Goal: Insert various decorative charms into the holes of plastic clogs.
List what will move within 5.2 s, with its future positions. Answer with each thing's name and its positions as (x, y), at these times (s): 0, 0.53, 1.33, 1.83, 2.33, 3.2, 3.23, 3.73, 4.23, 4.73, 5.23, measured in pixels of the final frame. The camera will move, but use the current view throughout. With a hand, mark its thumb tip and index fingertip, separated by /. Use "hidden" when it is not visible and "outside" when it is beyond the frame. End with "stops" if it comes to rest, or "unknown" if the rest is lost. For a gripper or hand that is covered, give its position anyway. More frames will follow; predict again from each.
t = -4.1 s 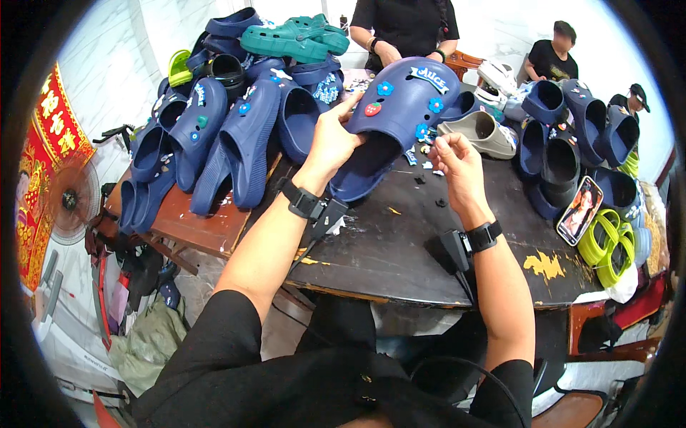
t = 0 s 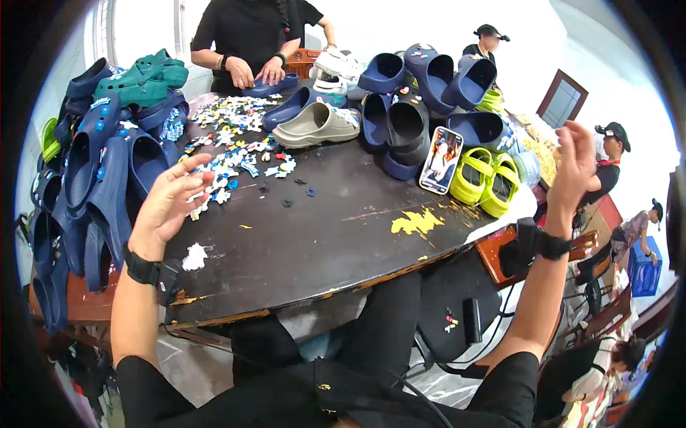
plain navy clog: (475, 128) (475, 128) (495, 123) (525, 123) (417, 27) (274, 94) (274, 95) (265, 90) stops
navy clog with cartoon charms: (472, 81) (472, 81) (472, 81) (472, 81) (472, 81) (472, 81) (472, 81) (472, 81) (475, 90) (485, 75) (310, 75)
left hand: (200, 178)/(207, 159) (192, 186)/(196, 170) (190, 192)/(194, 178) (194, 189)/(199, 178) (209, 196)/(213, 181) (222, 211)/(227, 197) (221, 210)/(226, 196) (212, 204)/(216, 194) (213, 206)/(220, 197) (215, 204)/(221, 194) (223, 195)/(230, 182)
right hand: (565, 131)/(566, 122) (511, 135)/(522, 137) (523, 127)/(529, 118) (550, 127)/(556, 118) (461, 33)/(460, 14) (293, 75)/(299, 74) (293, 77)/(299, 75) (369, 52)/(375, 40) (484, 100)/(496, 104) (488, 97)/(494, 95) (341, 104)/(351, 90)

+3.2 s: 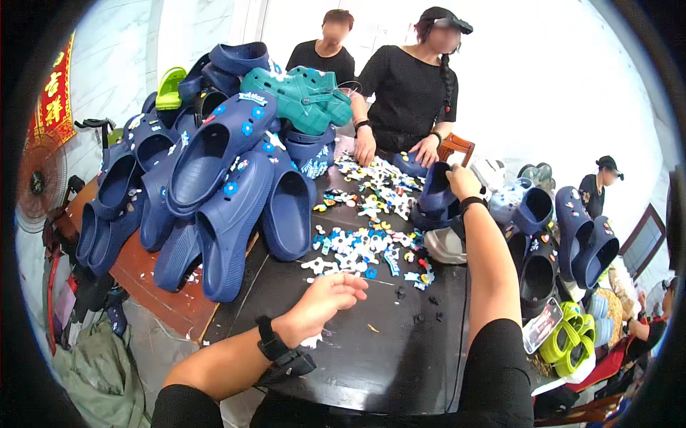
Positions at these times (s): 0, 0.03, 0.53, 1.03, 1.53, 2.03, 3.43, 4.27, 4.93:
plain navy clog: (436, 190) (437, 192) (451, 179) stops
navy clog with cartoon charms: (596, 251) (596, 251) (596, 251) (593, 249) (606, 237) (496, 209) (385, 254) (394, 260) (371, 259)
left hand: (355, 300)/(364, 287) (354, 298)/(364, 285) (350, 290)/(357, 280) (347, 289)/(356, 282) (349, 288)/(359, 280) (371, 294)/(376, 277) (354, 305)/(367, 258) (352, 306)/(365, 262) (343, 295)/(361, 276)
right hand: (452, 171)/(456, 171) (451, 173)/(455, 173) (533, 188)/(541, 176) (596, 259)/(602, 264) (599, 257)/(604, 255) (504, 246)/(514, 232) (466, 270)/(437, 265) (439, 276)/(433, 282) (425, 275)/(429, 277)

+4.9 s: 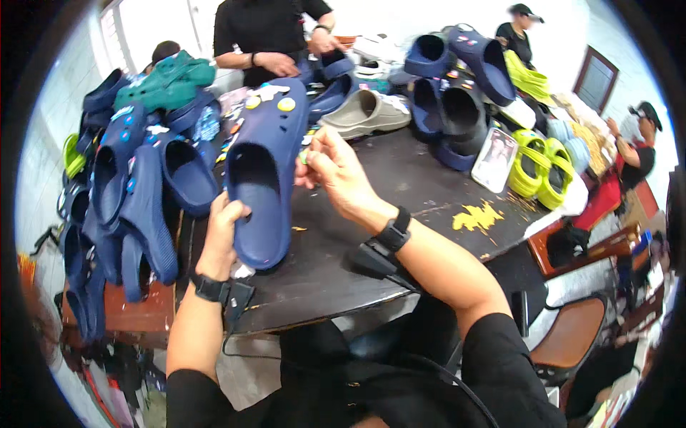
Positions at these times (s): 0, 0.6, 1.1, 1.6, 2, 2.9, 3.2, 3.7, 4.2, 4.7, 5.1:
navy clog with cartoon charms: (264, 169) (273, 172) (292, 175) (288, 180) (277, 178) (280, 185) (270, 179) (282, 182) (281, 184) (278, 179) (281, 184)
green charm: (304, 157) (330, 165) (333, 172) (335, 178) stops
round yellow charm: (286, 104) (286, 104) (331, 129) (336, 136) (336, 161) hidden hidden hidden hidden hidden hidden
white and blue figure charm: (270, 91) (270, 91) (270, 91) (270, 91) (270, 91) (343, 131) (337, 149) (344, 169) stops
yellow ring charm: (253, 102) (253, 102) (253, 102) (253, 102) (253, 102) (253, 102) (253, 102) (253, 102) (328, 136) hidden hidden
left hand: (247, 212)/(259, 188) (259, 207)/(261, 183) (270, 221)/(271, 187) (270, 221)/(272, 182) (257, 214)/(258, 184) (246, 222)/(242, 188) (237, 218)/(236, 188) (249, 219)/(245, 187) (251, 220)/(248, 188) (253, 215)/(246, 179) (260, 218)/(248, 183)
right hand: (306, 151)/(312, 152) (331, 180)/(337, 183) (334, 128)/(351, 132) (344, 125)/(346, 136) (338, 158)/(347, 159) (328, 150)/(335, 131) (329, 160)/(335, 146) (337, 139)/(344, 120) (315, 153)/(306, 130) (344, 165)/(347, 160) (328, 144)/(313, 116)

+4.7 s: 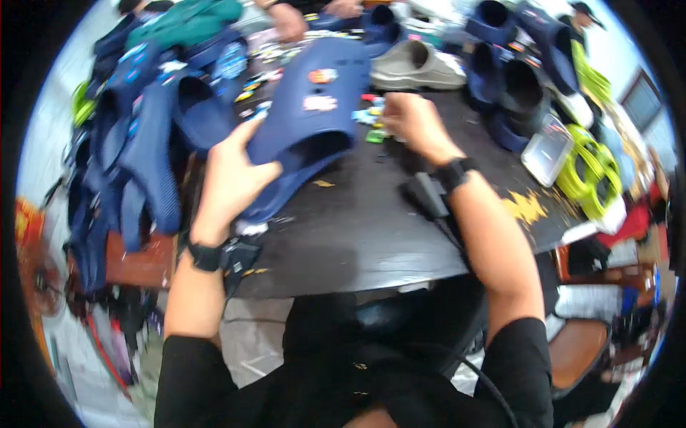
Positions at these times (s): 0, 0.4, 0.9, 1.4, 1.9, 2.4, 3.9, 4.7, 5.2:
navy clog with cartoon charms: (305, 123) (308, 130) (323, 130) (328, 126) (317, 128) (321, 124) (313, 122) (310, 125) (307, 123)
orange basketball charm: (322, 76) (322, 76) (345, 102) (345, 97) (345, 93) hidden hidden hidden hidden
white and pink bear charm: (319, 103) (319, 103) (319, 103) (319, 103) (319, 103) (319, 103) (319, 103) (341, 110) (337, 108)
left hand: (271, 163)/(266, 121) (278, 167)/(269, 125) (293, 173)/(286, 127) (291, 175)/(283, 131) (278, 174)/(274, 131) (274, 178)/(276, 134) (278, 166)/(270, 126) (274, 171)/(269, 129) (271, 170)/(267, 129)
right hand: (385, 117)/(388, 112) (373, 90)/(358, 54) (363, 107)/(346, 91) (365, 105)/(357, 96) (330, 114)/(368, 96) (341, 101)/(355, 104) (365, 97)/(390, 89) (335, 116)/(337, 105) (329, 110)/(340, 101)

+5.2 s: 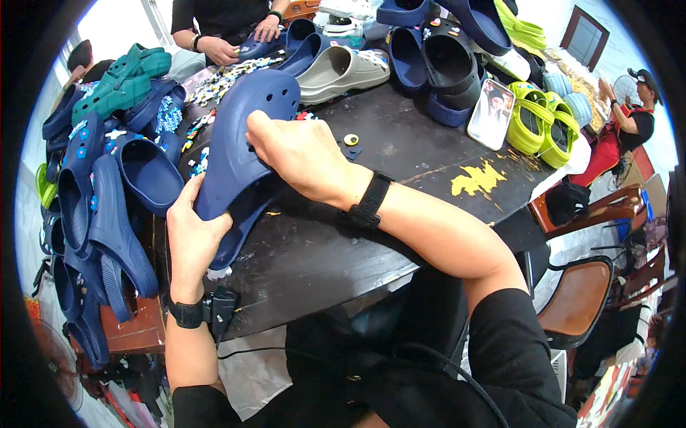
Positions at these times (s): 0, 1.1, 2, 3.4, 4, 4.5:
navy clog with cartoon charms: (242, 160) (224, 160) (226, 164) (215, 150) (211, 147) (234, 150)
left hand: (221, 215)/(209, 176) (209, 209)/(202, 173) (209, 200)/(199, 174) (189, 187)/(179, 160) (188, 187)/(177, 159) (203, 194)/(195, 160)
right hand: (254, 144)/(263, 133) (247, 187)/(247, 177) (337, 129)/(337, 118) (322, 112)/(313, 103) (323, 136)/(312, 125) (307, 152)/(305, 131)

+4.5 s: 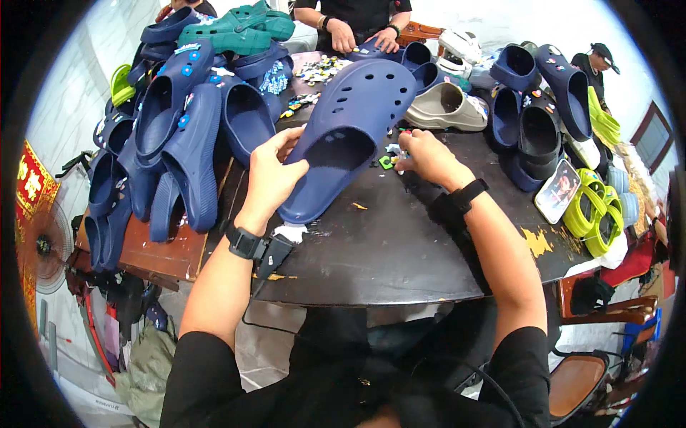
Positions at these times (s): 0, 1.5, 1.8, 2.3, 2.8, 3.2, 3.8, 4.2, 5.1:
navy clog with cartoon charms: (345, 137) (344, 138) (348, 140) (354, 143) (362, 145) (364, 151) (369, 152) (367, 153) (327, 129)
white and blue figure charm: (400, 153) (433, 121) (428, 122) (432, 124) (470, 96) (431, 103) (433, 107) (431, 109) (354, 56)
left hand: (301, 162)/(304, 129) (295, 164)/(301, 130) (298, 166)/(304, 130) (301, 168)/(309, 131) (308, 171)/(315, 133) (313, 176)/(323, 135) (314, 182)/(326, 138) (311, 181)/(325, 137) (293, 155)/(290, 125)
right hand: (399, 166)/(403, 147) (431, 131)/(431, 113) (431, 128)/(434, 114) (430, 129)/(431, 123) (469, 97)/(467, 90) (437, 108)/(438, 103) (439, 110)/(441, 85) (438, 112)/(442, 92) (454, 163)/(449, 147)

